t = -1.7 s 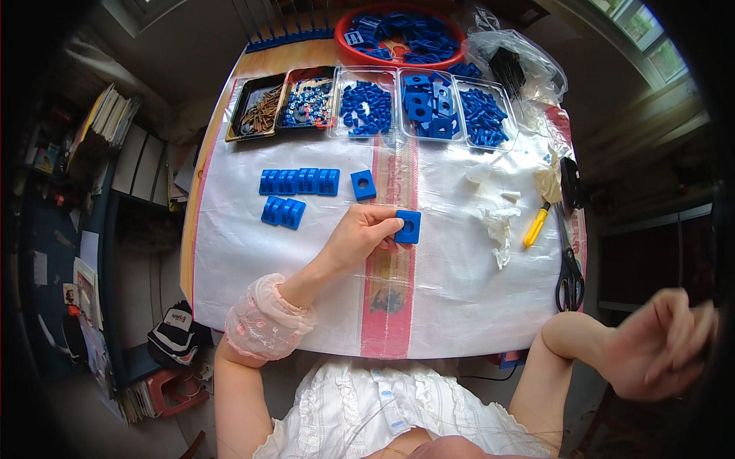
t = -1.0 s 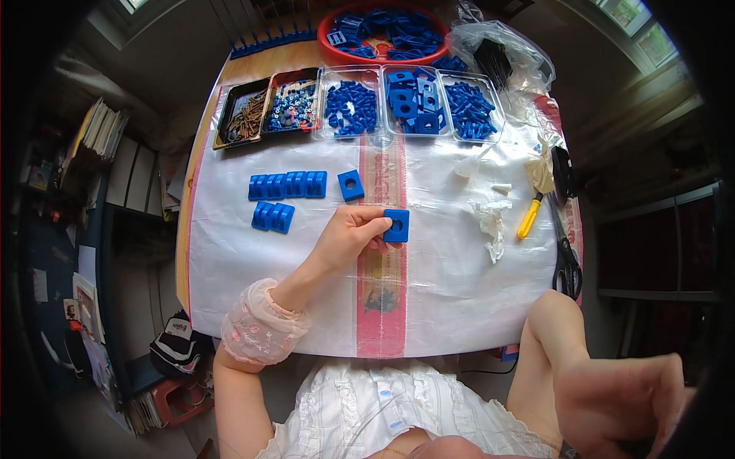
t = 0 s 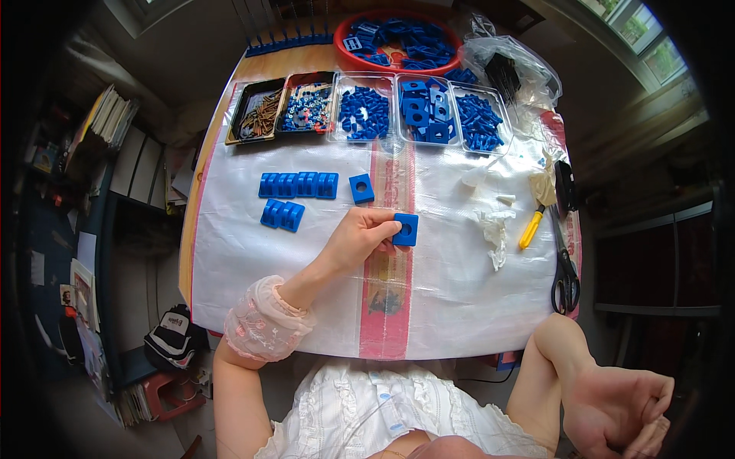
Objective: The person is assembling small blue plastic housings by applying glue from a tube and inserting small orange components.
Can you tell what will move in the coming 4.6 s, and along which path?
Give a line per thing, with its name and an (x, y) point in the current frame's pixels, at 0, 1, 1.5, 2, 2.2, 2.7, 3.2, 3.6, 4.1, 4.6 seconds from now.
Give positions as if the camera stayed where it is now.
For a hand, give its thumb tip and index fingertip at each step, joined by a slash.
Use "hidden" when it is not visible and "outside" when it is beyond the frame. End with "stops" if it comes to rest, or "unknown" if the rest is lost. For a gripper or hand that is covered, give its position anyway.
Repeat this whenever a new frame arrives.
blue housing block with round hole: (404, 229) (403, 230) (403, 229) (406, 230) (408, 230) (411, 230) (416, 232) (417, 232) stops
left hand: (400, 224)/(412, 226) (397, 224)/(411, 225) (398, 225)/(412, 224) (404, 224)/(416, 226) (400, 223)/(412, 227) (406, 226)/(420, 224) (409, 231)/(424, 224) stops

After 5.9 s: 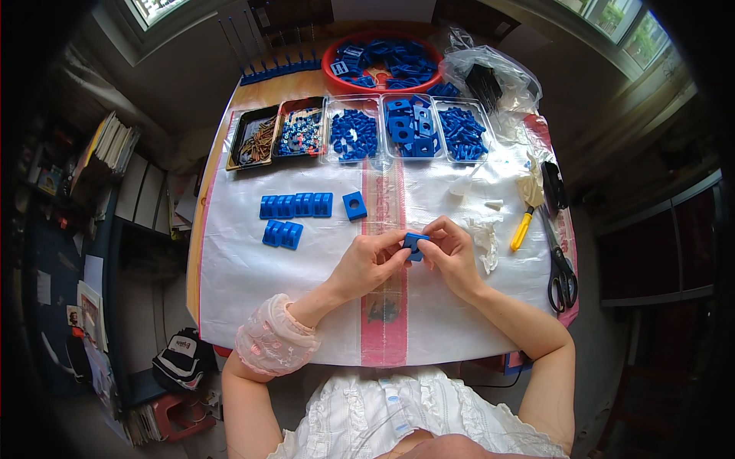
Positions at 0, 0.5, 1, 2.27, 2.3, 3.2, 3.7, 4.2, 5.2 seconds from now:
blue housing block with round hole: (416, 246) (388, 227) (216, 206) (238, 203) stops
flat blue plate with round hole: (354, 205) (354, 205) (354, 205) (354, 205) (354, 205) (354, 205) (354, 205) (378, 217) (417, 244)
curved ribbed blue housing: (291, 235) (291, 235) (291, 235) (291, 235) (291, 235) (327, 238) (341, 240) stops
left hand: (408, 253)/(418, 239) (379, 232)/(386, 214) (216, 210)/(211, 204) (214, 203)/(217, 208) (214, 203)/(216, 208) (332, 241)/(313, 241) (351, 222)/(345, 193) (375, 236)/(373, 206) (406, 239)/(427, 242)
right hand: (421, 242)/(424, 238) (430, 238)/(424, 228) (419, 245)/(416, 244) (416, 250)/(412, 248) (417, 250)/(412, 248) (412, 253)/(409, 250) (412, 253)/(408, 251) (420, 242)/(416, 241) (459, 215)/(459, 212)

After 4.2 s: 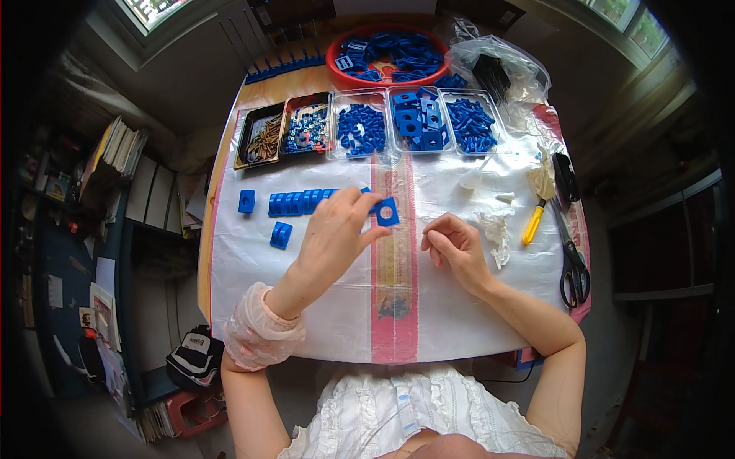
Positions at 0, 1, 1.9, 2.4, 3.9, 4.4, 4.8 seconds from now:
flat blue plate with round hole: (387, 212) (426, 239) (413, 224) (414, 226) (413, 229) (416, 232) (419, 237)
white glue bottle with thin nozzle: (470, 181) (470, 181) (470, 181) (496, 177) (507, 213) stops
left hand: (385, 231)/(382, 201) (415, 234)/(438, 236) (399, 223)/(422, 221) (401, 223)/(427, 223) (401, 227)/(427, 230) (404, 228)/(429, 235) (407, 233)/(433, 238)
right hand: (431, 237)/(426, 235) (470, 209)/(469, 206) (473, 189)/(483, 167) (485, 186)/(489, 172) (511, 205)/(509, 212) (505, 210)/(508, 217) (505, 210)/(508, 216)

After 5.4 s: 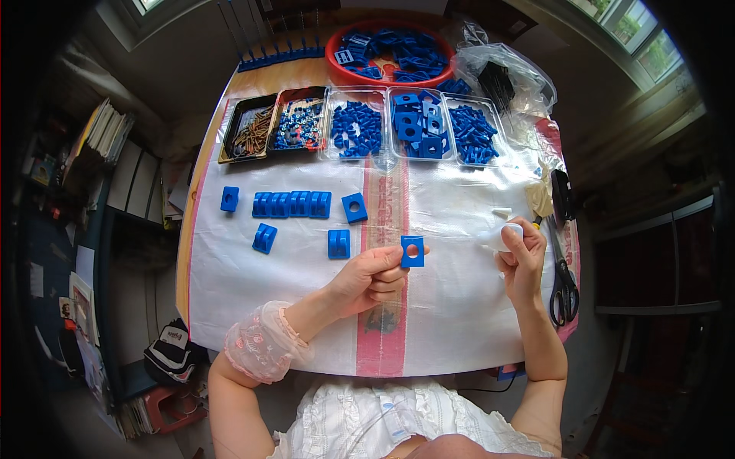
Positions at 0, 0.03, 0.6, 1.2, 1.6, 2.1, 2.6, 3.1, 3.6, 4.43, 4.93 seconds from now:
white glue bottle with thin nozzle: (504, 238) (504, 238) (507, 238) (508, 242) (507, 242) (507, 242) (509, 240) (515, 233) (513, 234) (527, 206) (520, 211)

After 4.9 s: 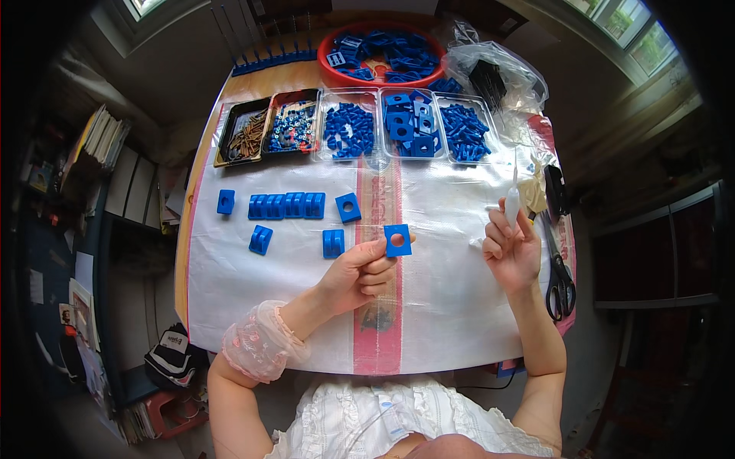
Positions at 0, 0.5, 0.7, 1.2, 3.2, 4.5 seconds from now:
white glue bottle with thin nozzle: (512, 207) (500, 226) (499, 229) (498, 230) (505, 237) (506, 237)
right hand: (520, 207)/(502, 199) (509, 215)/(496, 220) (506, 217)/(493, 222) (503, 221)/(491, 224) (511, 229)/(501, 231) (511, 229)/(502, 233)

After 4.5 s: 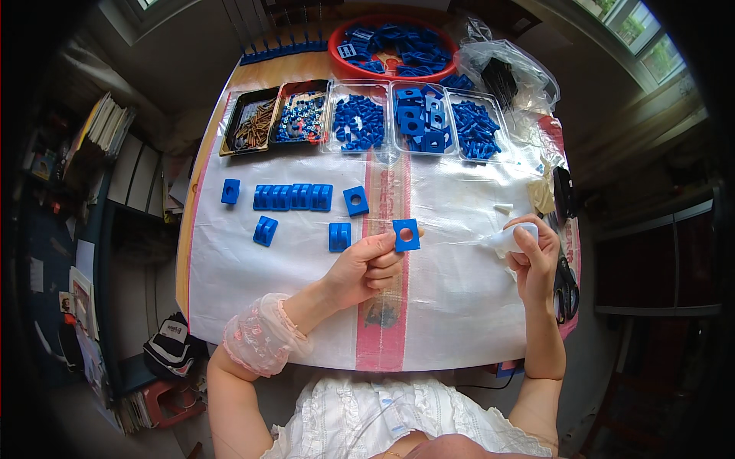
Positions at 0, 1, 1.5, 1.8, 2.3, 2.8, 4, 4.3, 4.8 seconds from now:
white glue bottle with thin nozzle: (514, 238) (515, 235) (500, 239) (501, 239) (502, 239) (501, 239) (556, 184) (533, 168) (474, 186)
right hand: (520, 230)/(510, 233) (521, 225)/(510, 229) (505, 232)/(493, 233) (504, 231)/(493, 232) (506, 231)/(494, 232) (506, 231)/(495, 231) (559, 192)/(559, 180) (531, 172)/(533, 152) (467, 194)/(473, 182)

